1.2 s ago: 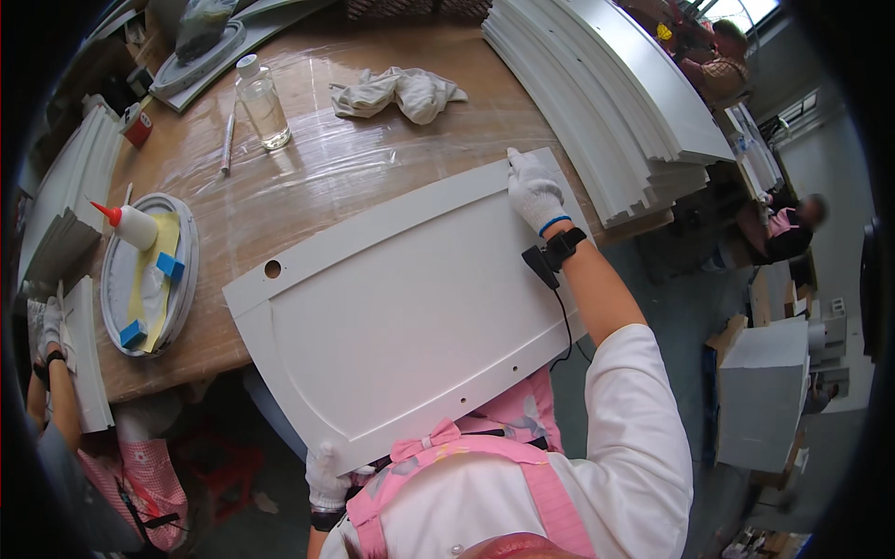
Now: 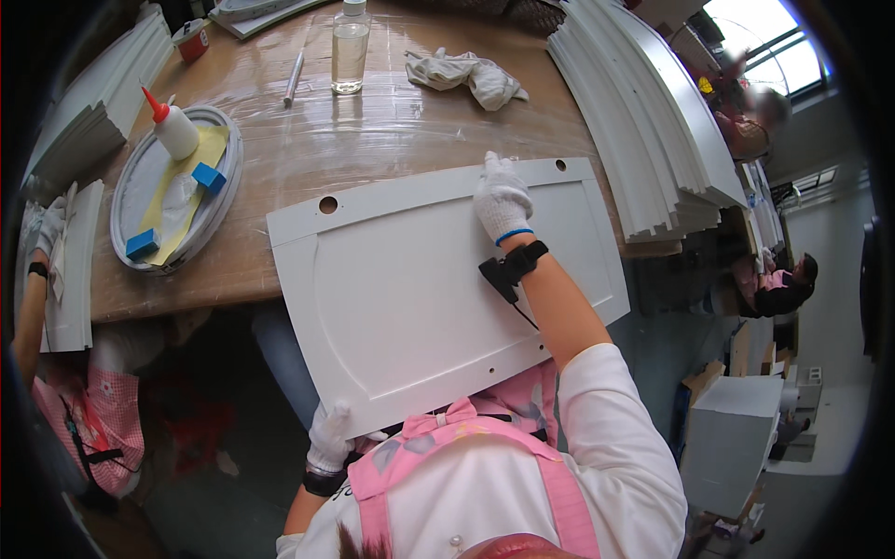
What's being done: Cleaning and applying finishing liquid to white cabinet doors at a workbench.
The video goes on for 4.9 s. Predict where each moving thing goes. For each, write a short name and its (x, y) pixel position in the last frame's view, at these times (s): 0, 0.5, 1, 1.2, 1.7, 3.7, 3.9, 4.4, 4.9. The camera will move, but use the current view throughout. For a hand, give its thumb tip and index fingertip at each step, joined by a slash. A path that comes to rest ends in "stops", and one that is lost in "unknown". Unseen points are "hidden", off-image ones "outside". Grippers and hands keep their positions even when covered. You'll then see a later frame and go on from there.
white cabinet door with round holes: (445, 286) (445, 288) (444, 285) (443, 284) (448, 275) (414, 288) (449, 285) stops
small thin metal scraper: hidden hidden hidden hidden hidden (379, 169) (440, 170) (338, 193) (286, 222)
left hand: (338, 401)/(353, 386) (344, 401)/(362, 390) (351, 405)/(370, 396) (354, 407)/(369, 397) (360, 402)/(376, 387) (359, 390)/(375, 381) (357, 393)/(372, 379) (365, 400)/(378, 389) (364, 402)/(375, 393)
right hand: (487, 180)/(489, 164) (455, 186)/(462, 167) (468, 188)/(481, 164) (341, 225)/(341, 189) (324, 227)/(325, 187) (394, 190)/(384, 172) (436, 185)/(443, 167) (349, 217)/(350, 186) (325, 238)/(312, 209)

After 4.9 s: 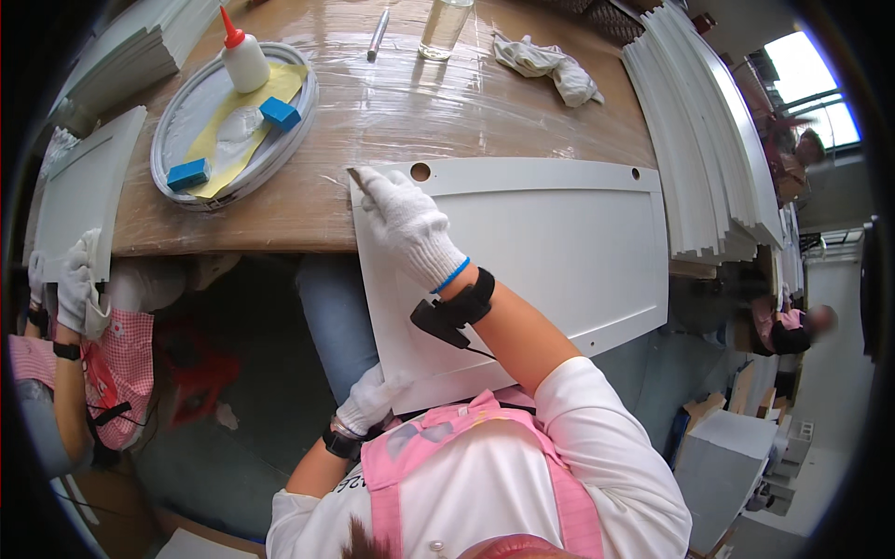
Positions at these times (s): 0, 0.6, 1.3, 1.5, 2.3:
small thin metal scraper: (355, 176) (389, 159) (373, 170) (367, 173) (404, 153)
right hand: (396, 200)/(386, 167) (382, 203)/(381, 164) (371, 199)/(379, 162) (368, 203)/(375, 167) (415, 191)/(402, 160)

